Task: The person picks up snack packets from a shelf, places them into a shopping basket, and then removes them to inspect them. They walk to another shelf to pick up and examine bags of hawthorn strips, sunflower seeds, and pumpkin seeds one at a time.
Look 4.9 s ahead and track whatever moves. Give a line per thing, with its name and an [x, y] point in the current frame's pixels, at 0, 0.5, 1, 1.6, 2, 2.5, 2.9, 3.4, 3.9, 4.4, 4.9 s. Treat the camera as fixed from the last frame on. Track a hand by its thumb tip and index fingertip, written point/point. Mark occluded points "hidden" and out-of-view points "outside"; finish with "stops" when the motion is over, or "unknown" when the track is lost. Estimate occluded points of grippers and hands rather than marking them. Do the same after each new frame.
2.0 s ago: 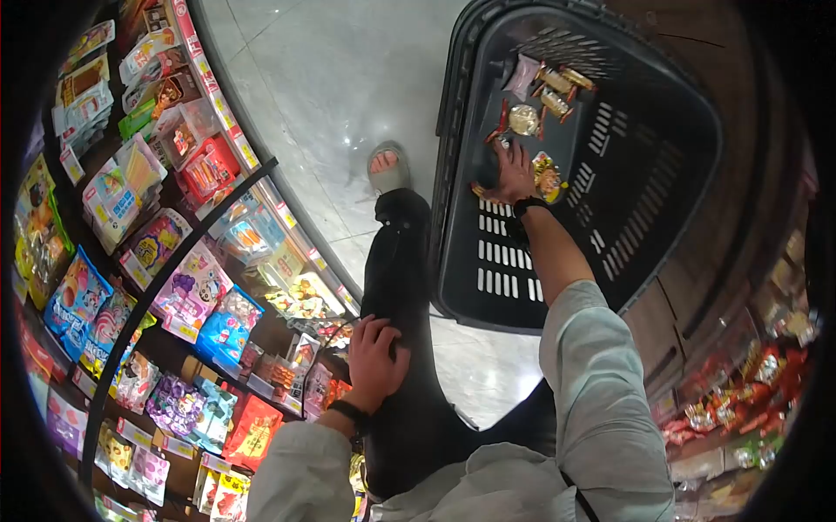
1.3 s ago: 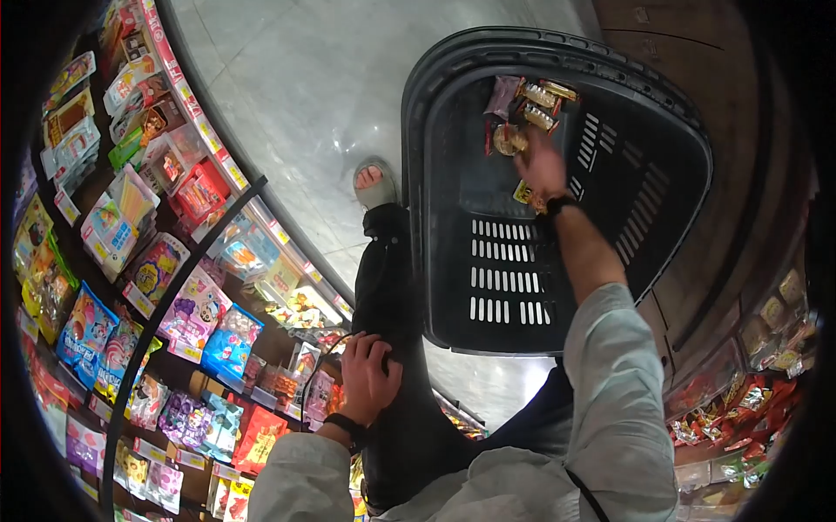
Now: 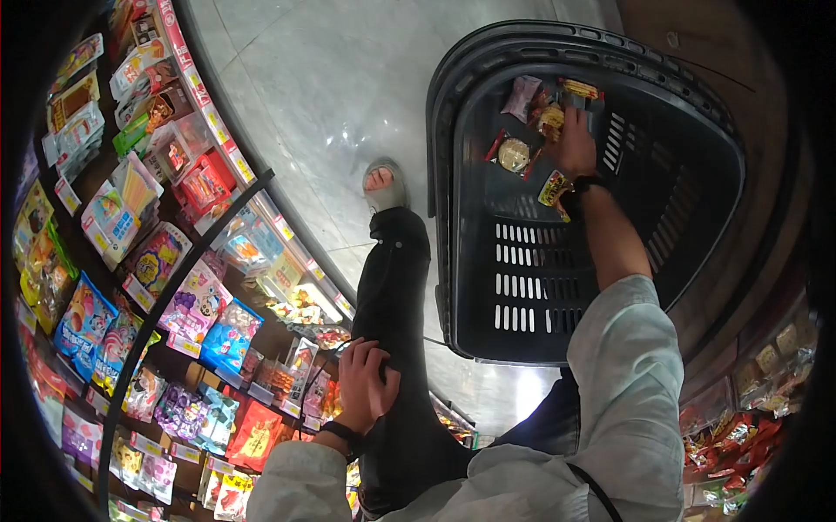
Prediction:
bunch of gold biscuit packets: [554, 115] [564, 110] [559, 137] [559, 149] [557, 161] [611, 348] hidden outside outside outside outside
left hand: [388, 370]/[385, 358] [388, 372]/[385, 360] [388, 373]/[386, 359] [390, 376]/[388, 363] [388, 377]/[386, 365] [370, 371]/[366, 367] [344, 426]/[343, 407] outside outside outside outside
right hand: [549, 137]/[567, 101] [563, 124]/[590, 102] [551, 151]/[581, 133] [543, 165]/[576, 151] [538, 171]/[569, 158] [569, 324]/[587, 292] outside outside outside outside outside

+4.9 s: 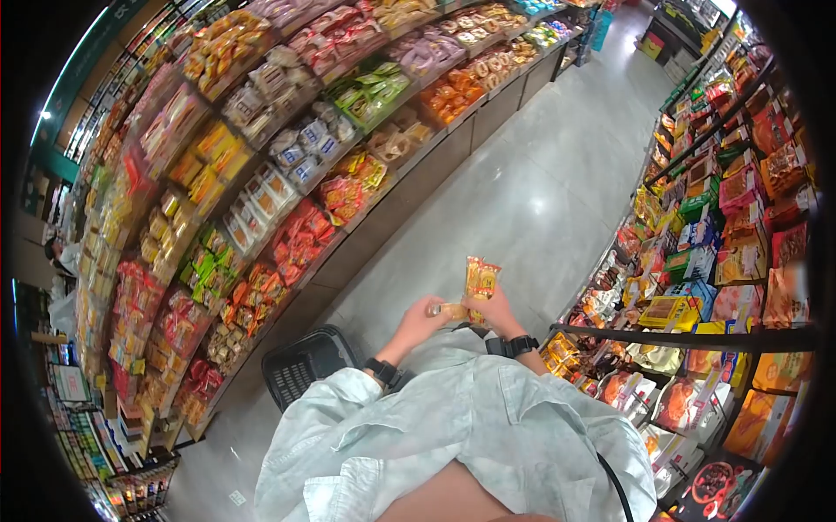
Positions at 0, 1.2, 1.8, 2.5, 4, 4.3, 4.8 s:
bunch of gold biscuit packets: [481, 281] [524, 129] [554, 75] [590, 65] [568, 11] [565, 13] [555, 11]
gold biscuit packet: [449, 311] [479, 116] [514, 62] [516, 20] hidden hidden hidden
gold biscuit packet: hidden hidden hidden hidden [559, 6] [530, 10] [513, 11]
left hand: [448, 314]/[442, 307] [473, 119]/[471, 119] [511, 63]/[508, 63] [516, 22]/[511, 20] [557, 9]/[549, 5] [530, 14]/[524, 12] [513, 16]/[507, 14]
right hand: [465, 302]/[473, 281] [513, 133]/[514, 135] [546, 75]/[546, 78] [584, 63]/[584, 66] [572, 12]/[562, 13] [566, 13]/[558, 15] [555, 11]/[550, 15]

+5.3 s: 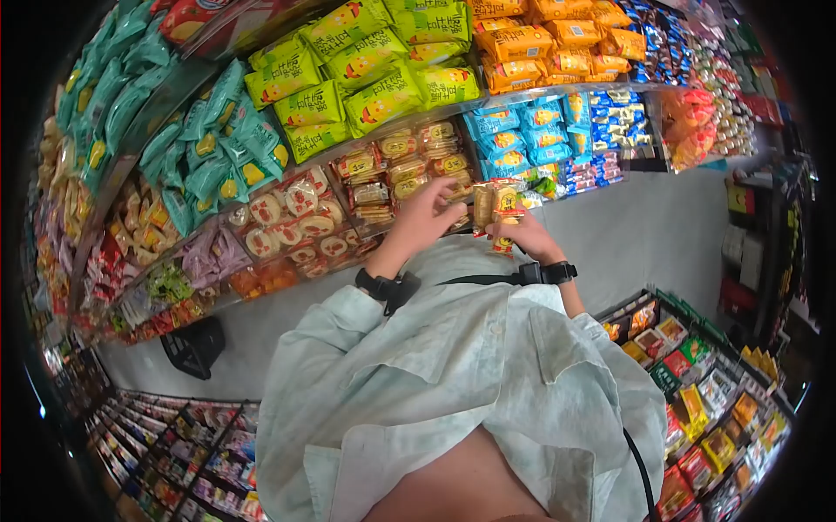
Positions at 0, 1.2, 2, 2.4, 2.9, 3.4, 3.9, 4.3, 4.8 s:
bunch of gold biscuit packets: [503, 206] [534, 166] [517, 180] stops
left hand: [461, 208]/[452, 184] [454, 149]/[440, 128] [443, 166]/[443, 138] [405, 185]/[406, 162] [395, 178]/[392, 164] [412, 188]/[409, 177] [417, 212]/[417, 204] [418, 218]/[420, 208] [421, 221]/[419, 207]
right hand: [490, 228]/[484, 209] [531, 189]/[515, 164] [508, 205]/[498, 184] [513, 199]/[506, 178] [510, 196]/[503, 179] [509, 191]/[499, 173] [508, 192]/[500, 175] stops

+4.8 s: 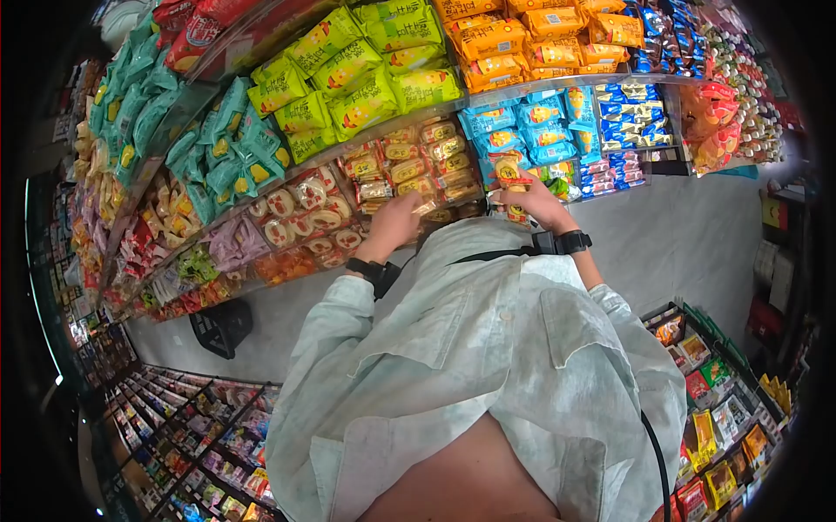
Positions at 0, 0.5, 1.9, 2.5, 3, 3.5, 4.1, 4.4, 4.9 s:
bunch of gold biscuit packets: [509, 174] [508, 175] [510, 201] [514, 198] [515, 201] [513, 201] [515, 202] [509, 201] [477, 185]
gold biscuit packet: hidden hidden [473, 194] [453, 190] stops
left hand: [418, 218]/[416, 204] [417, 209]/[417, 197] [464, 204]/[459, 182] [445, 201]/[432, 188] [451, 202]/[441, 182] [440, 201]/[443, 180] [441, 201]/[442, 185] [459, 204]/[454, 182] [466, 203]/[463, 179]

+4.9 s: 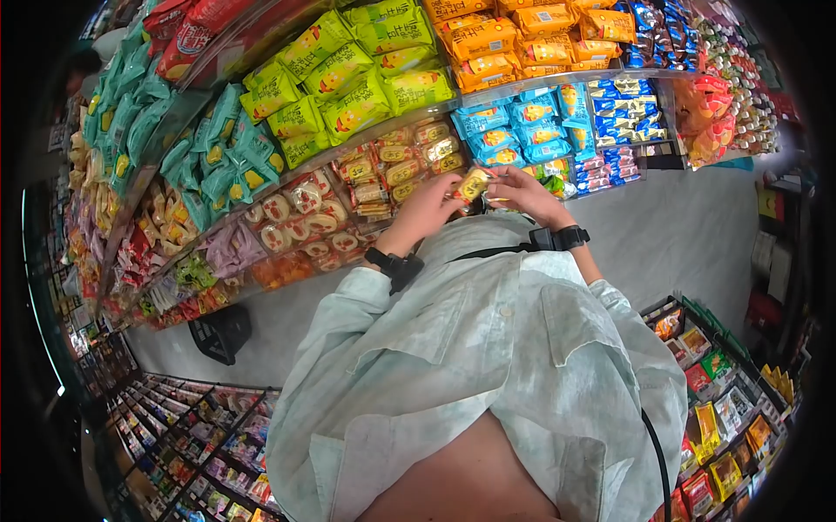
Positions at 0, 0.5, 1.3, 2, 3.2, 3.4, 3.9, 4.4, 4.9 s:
bunch of gold biscuit packets: [472, 185] [427, 163] [401, 173] [401, 173] hidden hidden hidden hidden hidden
left hand: [461, 203]/[457, 180] [432, 177]/[434, 160] [423, 242]/[425, 235] [414, 361]/[417, 364] [401, 423]/[404, 421] [382, 423]/[385, 421] [364, 436]/[364, 436] [324, 409]/[326, 405] [249, 411]/[251, 409]
right hand: [492, 188]/[488, 176] [494, 182]/[489, 173] [488, 232]/[487, 223] [552, 286]/[551, 283] [387, 338]/[390, 334] [361, 341]/[365, 336] [276, 342]/[280, 341] [252, 324]/[253, 324] [219, 340]/[218, 339]

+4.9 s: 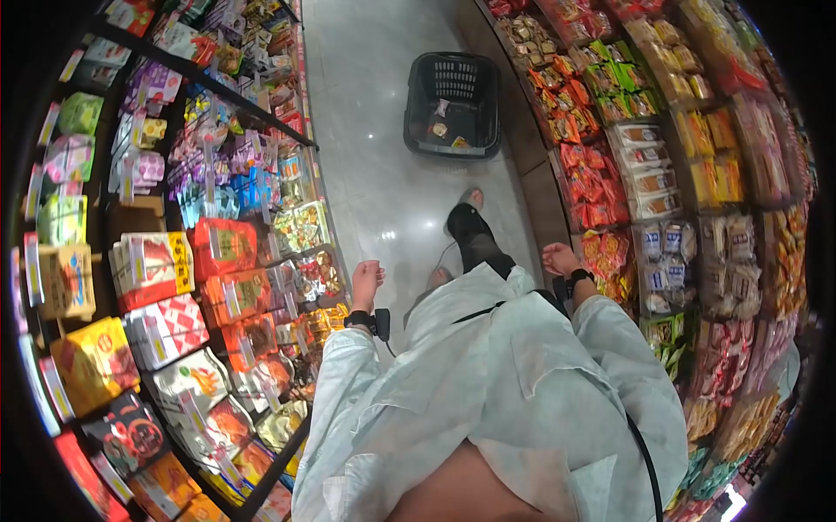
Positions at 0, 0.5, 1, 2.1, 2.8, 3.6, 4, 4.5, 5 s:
yellow snack packet: [460, 144] [460, 144] [460, 144] [461, 129] [445, 102] [436, 97] [449, 89] [467, 12] [459, 7]
round cake in red-edged wrapper: [439, 129] [439, 129] [439, 129] [439, 129] [439, 129] [427, 114] [440, 108] [458, 40] [451, 34]
left hand: [375, 264]/[377, 265] [350, 250]/[359, 254] [355, 114]/[349, 117] [392, 115]/[389, 108] [393, 114]/[388, 108] [390, 114]/[386, 107] [391, 112]/[385, 105] [376, 100]/[375, 97] [374, 30]/[375, 38]
right hand: [546, 256]/[543, 250] [512, 124]/[510, 125] [486, 123]/[488, 128] [461, 127]/[469, 121] [442, 97]/[446, 105] [428, 95]/[436, 98] [437, 85]/[443, 89] [440, 7]/[457, 5] [434, 9]/[462, 7]

